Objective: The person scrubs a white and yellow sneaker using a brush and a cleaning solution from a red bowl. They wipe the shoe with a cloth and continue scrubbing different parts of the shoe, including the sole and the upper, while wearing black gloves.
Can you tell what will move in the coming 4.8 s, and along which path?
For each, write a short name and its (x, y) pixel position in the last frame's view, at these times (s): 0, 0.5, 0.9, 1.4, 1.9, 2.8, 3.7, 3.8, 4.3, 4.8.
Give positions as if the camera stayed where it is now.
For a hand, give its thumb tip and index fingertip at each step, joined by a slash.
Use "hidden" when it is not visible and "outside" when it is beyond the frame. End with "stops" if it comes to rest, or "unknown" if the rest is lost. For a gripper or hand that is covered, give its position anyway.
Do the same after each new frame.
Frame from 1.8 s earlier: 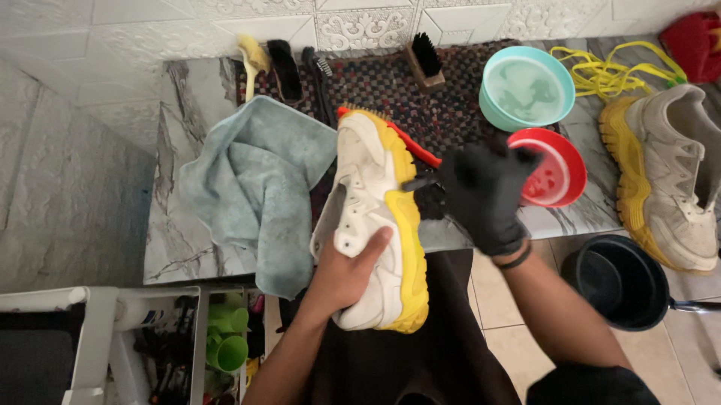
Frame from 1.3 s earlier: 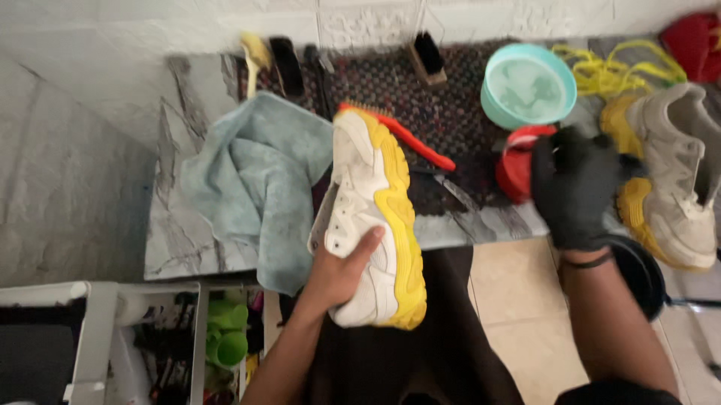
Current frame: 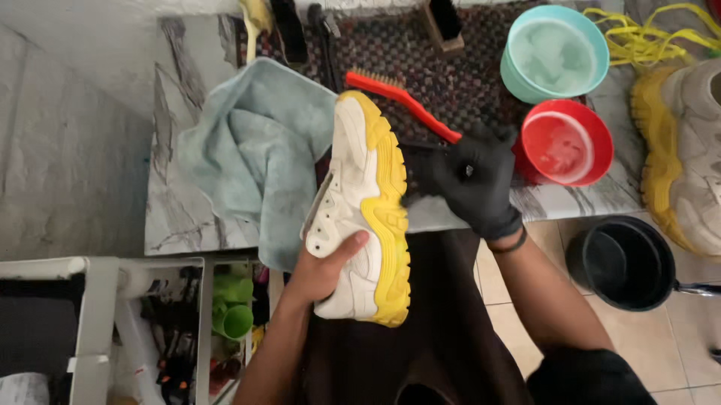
white and yellow sneaker: (363, 211) (369, 218) (370, 213) (376, 216) (375, 216) (376, 211) (384, 217) stops
thin black toothbrush: (419, 194) (427, 205) (445, 176) (435, 193) (432, 196) (431, 194) (602, 88) (587, 132) (501, 185) (453, 195)
left hand: (366, 246)/(359, 206) (376, 249)/(371, 217) (380, 248)/(372, 215) (386, 246)/(379, 216) (384, 249)/(378, 220) (387, 247)/(381, 223) (396, 244)/(398, 233) (399, 242)/(401, 238) (399, 242)/(399, 230) (398, 242)/(390, 245)
right hand: (433, 168)/(445, 187) (432, 177)/(448, 201) (470, 138)/(494, 167) (472, 137)/(498, 163) (422, 188)/(442, 204) (446, 153)/(469, 171) (623, 118)/(611, 97) (612, 157)/(603, 137) (521, 177)/(525, 179) (455, 157)/(470, 173)

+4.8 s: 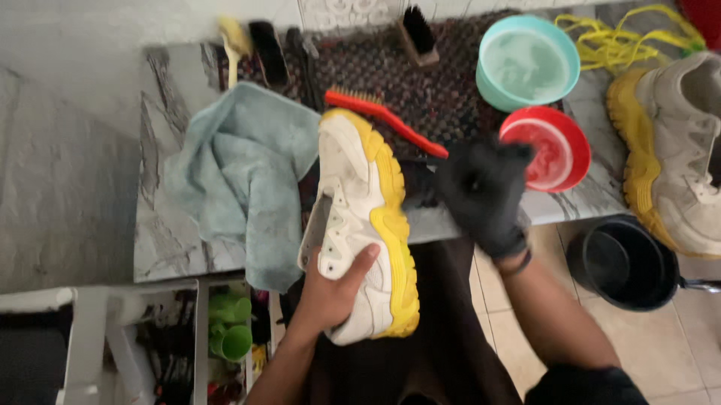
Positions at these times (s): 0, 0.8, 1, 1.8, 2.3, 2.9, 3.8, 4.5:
white and yellow sneaker: (363, 227) (369, 224) (367, 223) (360, 228) (348, 228) (336, 234) (337, 230) (347, 228)
thin black toothbrush: (428, 200) (422, 199) (416, 205) (442, 181) (385, 212) (398, 192) (417, 162) (550, 93)
left hand: (377, 250)/(371, 253) (387, 252)/(378, 267) (388, 254)/(387, 258) (379, 257)/(373, 235) (356, 260)/(337, 223) (334, 252)/(324, 226) (330, 254)/(325, 223) (345, 257)/(335, 225)
right hand: (428, 163)/(443, 178) (439, 168)/(450, 203) (451, 177)/(456, 202) (451, 165)/(466, 183) (409, 184)/(414, 194) (406, 158)/(421, 175) (443, 142)/(455, 158) (574, 120)/(562, 100)

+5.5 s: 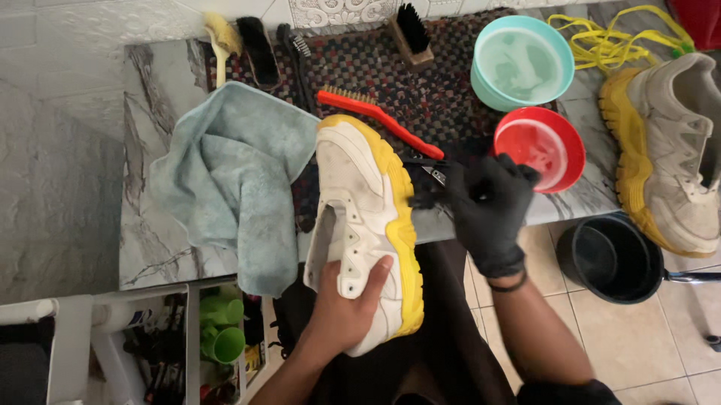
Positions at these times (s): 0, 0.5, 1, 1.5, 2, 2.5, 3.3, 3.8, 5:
white and yellow sneaker: (366, 232) (363, 231) (358, 229) (355, 233) (354, 236) (355, 236) (357, 232) (356, 232) (170, 269)
light blue cloth: (233, 178) (233, 178) (233, 178) (233, 178) (233, 178) (233, 178) (233, 178) (233, 178) (207, 193)
thin black toothbrush: (430, 199) (416, 201) (402, 208) (405, 233) (405, 239) (404, 219) (409, 206) (427, 197) hidden
left hand: (386, 268)/(380, 265) (382, 261)/(382, 262) (375, 260)/(377, 262) (375, 260)/(341, 282) (367, 258)/(353, 283) (373, 260)/(356, 284) (381, 261)/(383, 275) (379, 264)/(380, 266) (244, 307)/(200, 305)
right hand: (456, 168)/(474, 204) (440, 173)/(449, 197) (404, 166)/(419, 176) (388, 197)/(400, 203) (401, 171)/(411, 176) (397, 201)/(419, 193) (455, 169)/(457, 195) (449, 168)/(463, 203) (272, 184)/(269, 171)

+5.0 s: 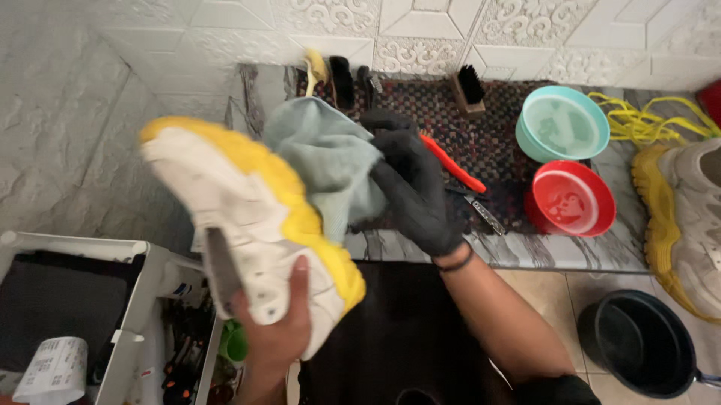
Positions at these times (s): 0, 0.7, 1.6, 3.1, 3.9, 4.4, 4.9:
white and yellow sneaker: (257, 231) (270, 211) (237, 231) (388, 204) (394, 198) stops
light blue cloth: (327, 163) (343, 210) (351, 183) stops
curved black detailing brush: (460, 192) (460, 192) (402, 169) (579, 144) (511, 226) (486, 205) (491, 209)
left hand: (306, 276)/(271, 267) (337, 273)/(309, 276) (303, 283)/(219, 266) (406, 237)/(403, 246) (416, 243)/(413, 251) (422, 249)/(420, 250) (423, 249)/(422, 245)
right hand: (370, 168)/(368, 159) (351, 228)/(348, 200) (425, 151)/(419, 140) (592, 155)/(586, 153) (527, 244)/(518, 228) (497, 218)/(490, 199) (493, 221)/(477, 205)

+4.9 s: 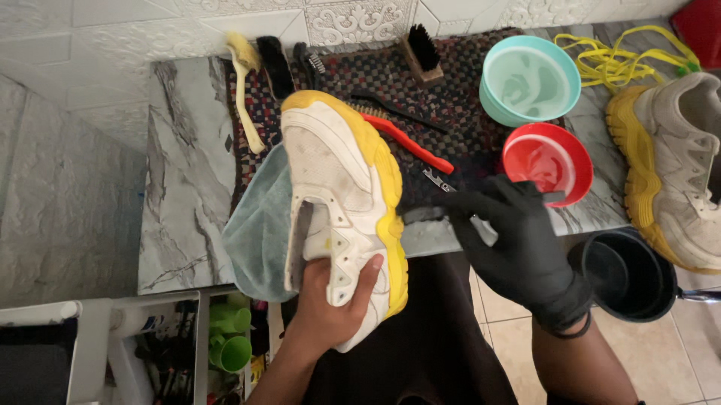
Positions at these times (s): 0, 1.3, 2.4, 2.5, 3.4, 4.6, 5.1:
white and yellow sneaker: (344, 216) (344, 220) (336, 222) (339, 224) (325, 225) (324, 229) (181, 290)
light blue cloth: (259, 227) (259, 227) (259, 227) (259, 227) (259, 227) (259, 227) (271, 238)
curved black detailing brush: (451, 209) (432, 216) (418, 210) (401, 208) (423, 205) (420, 188) (392, 152)
left hand: (380, 268)/(381, 261) (388, 269)/(389, 267) (381, 265)/(383, 262) (384, 266)/(385, 272) (364, 267)/(361, 261) (365, 268)/(364, 276) (251, 332)/(250, 328)
right hand: (455, 223)/(434, 207) (446, 235)/(429, 215) (423, 229)/(409, 217) (411, 221)/(391, 207) (432, 223)/(423, 208) (422, 201)/(417, 195) (309, 228)/(321, 200)

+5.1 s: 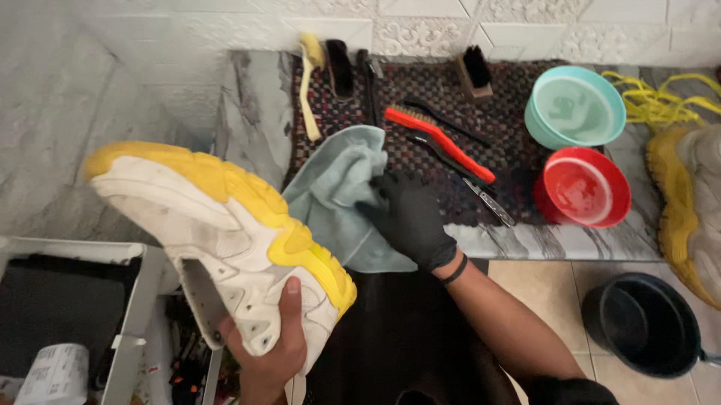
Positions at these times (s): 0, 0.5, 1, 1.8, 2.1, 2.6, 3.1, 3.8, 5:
white and yellow sneaker: (239, 245) (294, 251) (169, 274) (278, 241) (340, 232) (392, 234) (387, 231) stops
light blue cloth: (344, 200) (309, 197) (241, 241) (259, 207) (263, 200) stops
thin black toothbrush: (447, 121) (447, 121) (447, 121) (447, 121) (436, 107) (588, 118) (605, 187) (485, 181) (432, 173)
left hand: (291, 296)/(294, 290) (335, 284)/(330, 279) outside/(210, 404) (291, 269)/(246, 223) (349, 241)/(349, 221) (386, 244)/(384, 206) (375, 254)/(380, 222) (381, 259)/(391, 242) (387, 269)/(388, 255)
right hand: (357, 210)/(370, 187) (353, 238)/(330, 209) (295, 286)/(263, 253) (433, 154)/(438, 137) (451, 128)/(459, 132) (607, 138)/(599, 130) (634, 214)/(621, 194) (488, 155)/(520, 169) (435, 140)/(455, 155)

